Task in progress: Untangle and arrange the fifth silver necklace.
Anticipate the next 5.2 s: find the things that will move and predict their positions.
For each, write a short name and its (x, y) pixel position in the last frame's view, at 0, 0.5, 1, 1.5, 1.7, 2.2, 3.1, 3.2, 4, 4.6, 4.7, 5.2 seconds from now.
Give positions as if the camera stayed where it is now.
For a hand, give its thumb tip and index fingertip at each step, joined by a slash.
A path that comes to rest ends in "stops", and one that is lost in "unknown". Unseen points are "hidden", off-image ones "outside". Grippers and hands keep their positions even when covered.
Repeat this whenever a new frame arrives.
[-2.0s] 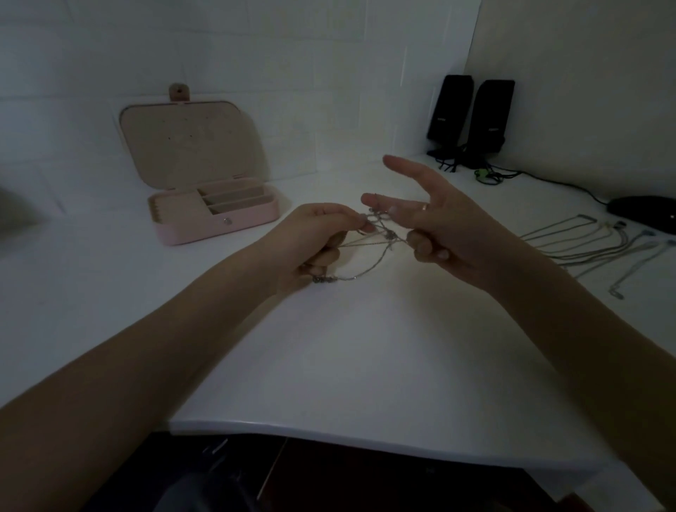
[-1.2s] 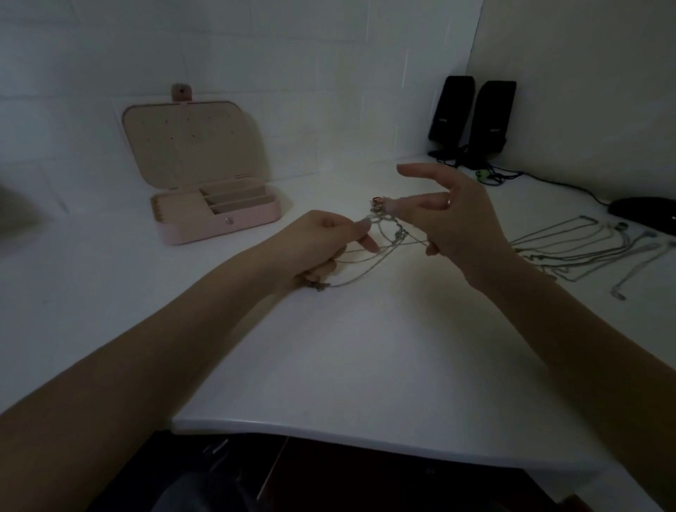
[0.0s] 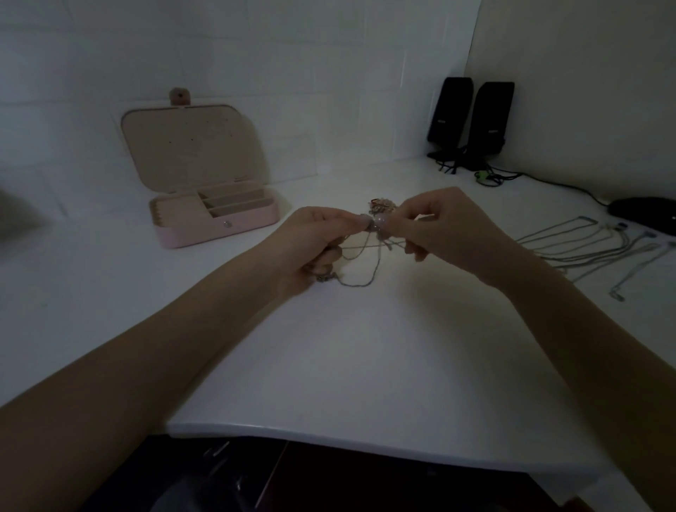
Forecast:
tangled silver necklace: (370, 245) (365, 241) (358, 240) (353, 235) (353, 234) (351, 234) (359, 234) (354, 231) (357, 225) (350, 257) (350, 257) (350, 231)
left hand: (366, 224)/(372, 233) (362, 211)/(365, 226) (334, 203)/(341, 219) (340, 204)/(337, 215) (349, 214)/(328, 225) (353, 206)/(350, 226) (356, 209)/(345, 223) (349, 215)/(333, 227) (342, 185)/(327, 220) (359, 211)/(341, 234) (358, 211)/(340, 234) (362, 207)/(345, 226)
right hand: (375, 215)/(379, 231) (375, 225)/(370, 231) (381, 222)/(378, 238) (382, 223)/(387, 231) (387, 210)/(386, 219) (381, 199)/(377, 220) (386, 199)/(403, 219) (389, 188)/(404, 214) (394, 198)/(399, 226) (349, 227)/(352, 231) (348, 228)/(352, 232) (391, 196)/(398, 202)

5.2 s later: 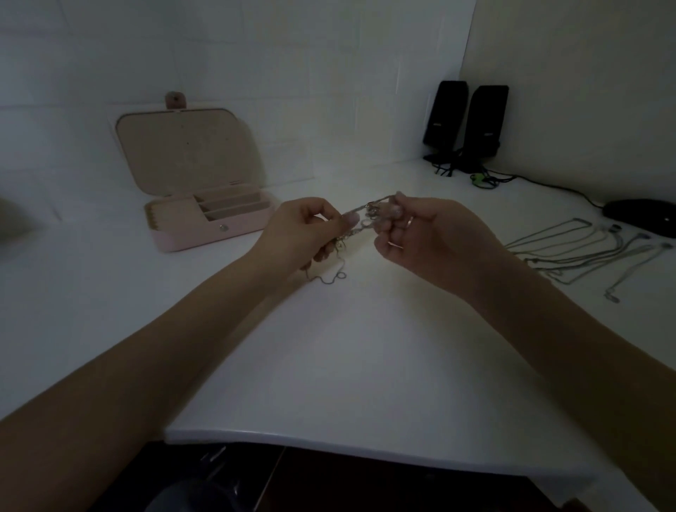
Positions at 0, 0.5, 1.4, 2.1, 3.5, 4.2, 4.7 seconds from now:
tangled silver necklace: (346, 234) (358, 228) (365, 224) (357, 217) (365, 240) (362, 250) (362, 258)
left hand: (359, 210)/(342, 229) (338, 201)/(313, 212) (329, 215)/(329, 221) (313, 159)/(329, 215) (350, 192)/(331, 243) (349, 200)/(336, 242) (351, 208)/(365, 250)
right hand: (388, 199)/(394, 205) (375, 218)/(386, 230) (410, 177)/(387, 180) (393, 192)/(382, 195) (408, 204)/(400, 210) (400, 230)/(393, 246) (353, 233)/(361, 246)

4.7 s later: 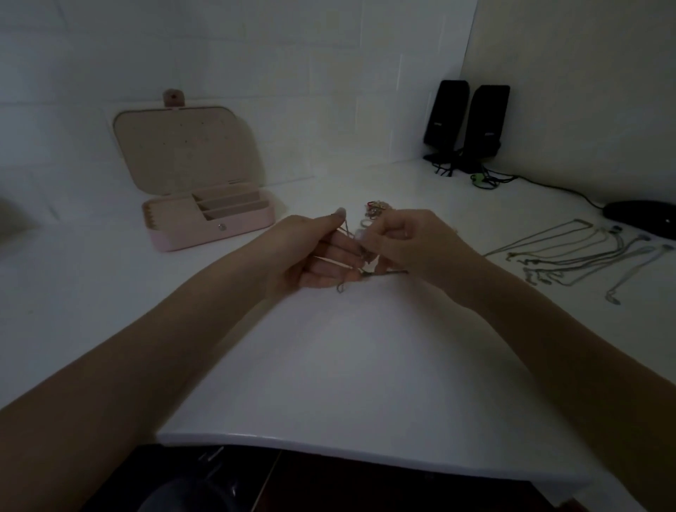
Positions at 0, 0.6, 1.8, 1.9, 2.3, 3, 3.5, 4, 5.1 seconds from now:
left hand: (350, 208)/(364, 250) (343, 227)/(359, 235) (353, 212)/(353, 222) (354, 211)/(356, 222) (358, 227)/(358, 241) (357, 222)/(353, 238) (365, 241)/(363, 238) (351, 232)/(360, 236) (359, 232)/(358, 240)
right hand: (352, 233)/(360, 246) (367, 230)/(360, 227) (368, 231)/(371, 226) (366, 227)/(367, 226) (367, 231)/(362, 226) (369, 231)/(369, 245) (367, 226)/(372, 250) (368, 226)/(377, 238) (370, 229)/(373, 231)

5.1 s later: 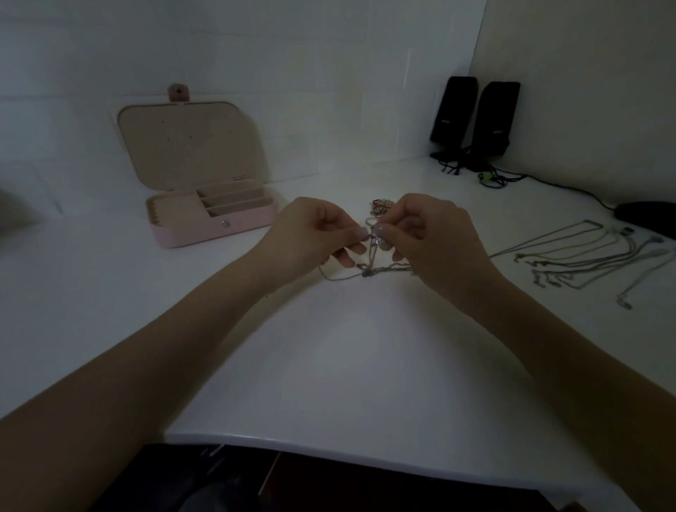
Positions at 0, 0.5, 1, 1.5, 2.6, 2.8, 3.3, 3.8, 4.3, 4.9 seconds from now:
tangled silver necklace: (372, 254) (379, 252) (384, 249) (383, 250) (396, 180) (385, 182) (369, 183) (378, 218) (391, 218) (361, 196)
left hand: (365, 231)/(364, 239) (369, 231)/(372, 244) (368, 230)/(374, 238) (383, 234)/(357, 239) (361, 207)/(353, 217) (336, 189)/(329, 203) (311, 174)/(318, 213) (342, 220)/(337, 218) (339, 206)/(338, 202) (295, 192)/(297, 198)
right hand: (376, 228)/(379, 231) (383, 220)/(379, 226) (390, 209)/(386, 218) (389, 203)/(386, 212) (440, 147)/(435, 151) (444, 158)/(439, 154) (440, 175)/(432, 168) (428, 196)/(423, 184) (458, 196)/(457, 184) (444, 188)/(461, 181)

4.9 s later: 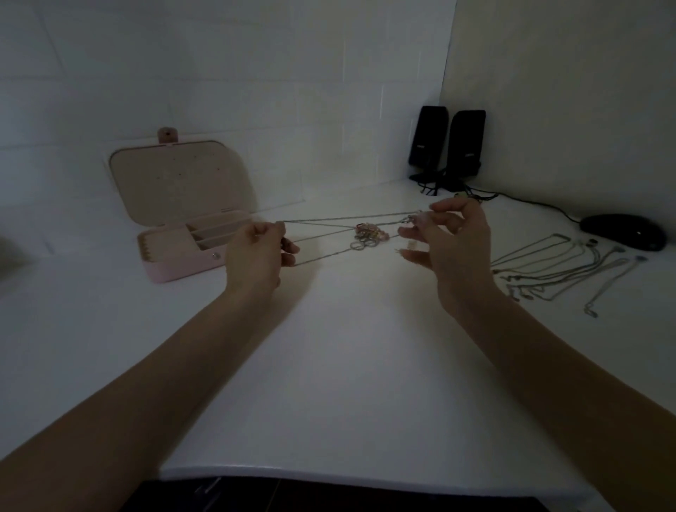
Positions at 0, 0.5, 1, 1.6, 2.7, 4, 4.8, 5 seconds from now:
tangled silver necklace: (343, 225) (350, 268) (348, 288) (356, 283) (361, 281) (363, 275) stops
left hand: (281, 224)/(284, 229) (325, 228)/(312, 255) (340, 252)/(349, 270) (343, 271)/(346, 264) (357, 262)/(349, 245) (352, 260)/(349, 242) (348, 249)/(346, 242) (345, 246)/(343, 239)
right hand: (419, 214)/(434, 208) (403, 253)/(400, 250) (343, 274)/(349, 267) (356, 257)/(360, 263) (352, 254)/(352, 265) (362, 240)/(361, 232) (360, 256)/(340, 247) (362, 257)/(351, 255)

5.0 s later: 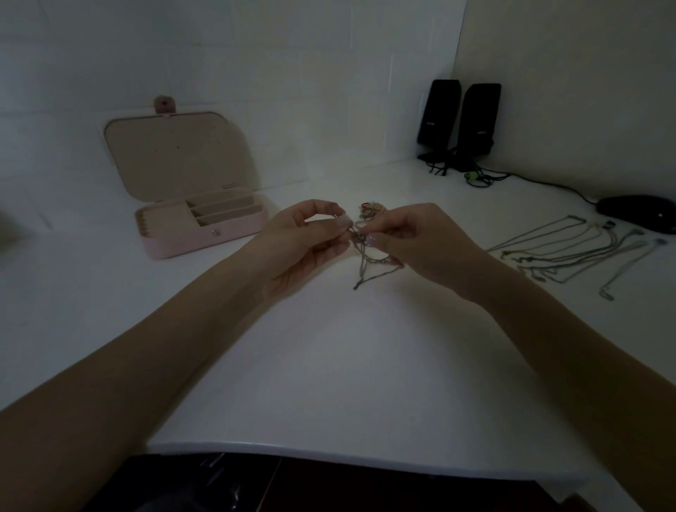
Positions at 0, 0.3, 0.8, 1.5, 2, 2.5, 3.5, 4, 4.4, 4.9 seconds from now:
left hand: (348, 223)/(347, 215) (346, 219)/(351, 205) (359, 235)/(355, 230) (333, 224)/(341, 233) (350, 216)/(354, 225) (350, 227)/(356, 229) (364, 234)/(361, 237) (347, 219)/(349, 231) (358, 231)/(354, 218) (358, 237)/(367, 228)
right hand: (366, 235)/(355, 233) (363, 230)/(361, 234) (357, 225)/(355, 237) (373, 212)/(397, 230) (351, 222)/(353, 222) (361, 225)/(373, 224) (367, 218)/(377, 207) (367, 219)/(366, 223) (361, 219)/(362, 218) (365, 225)/(364, 227)

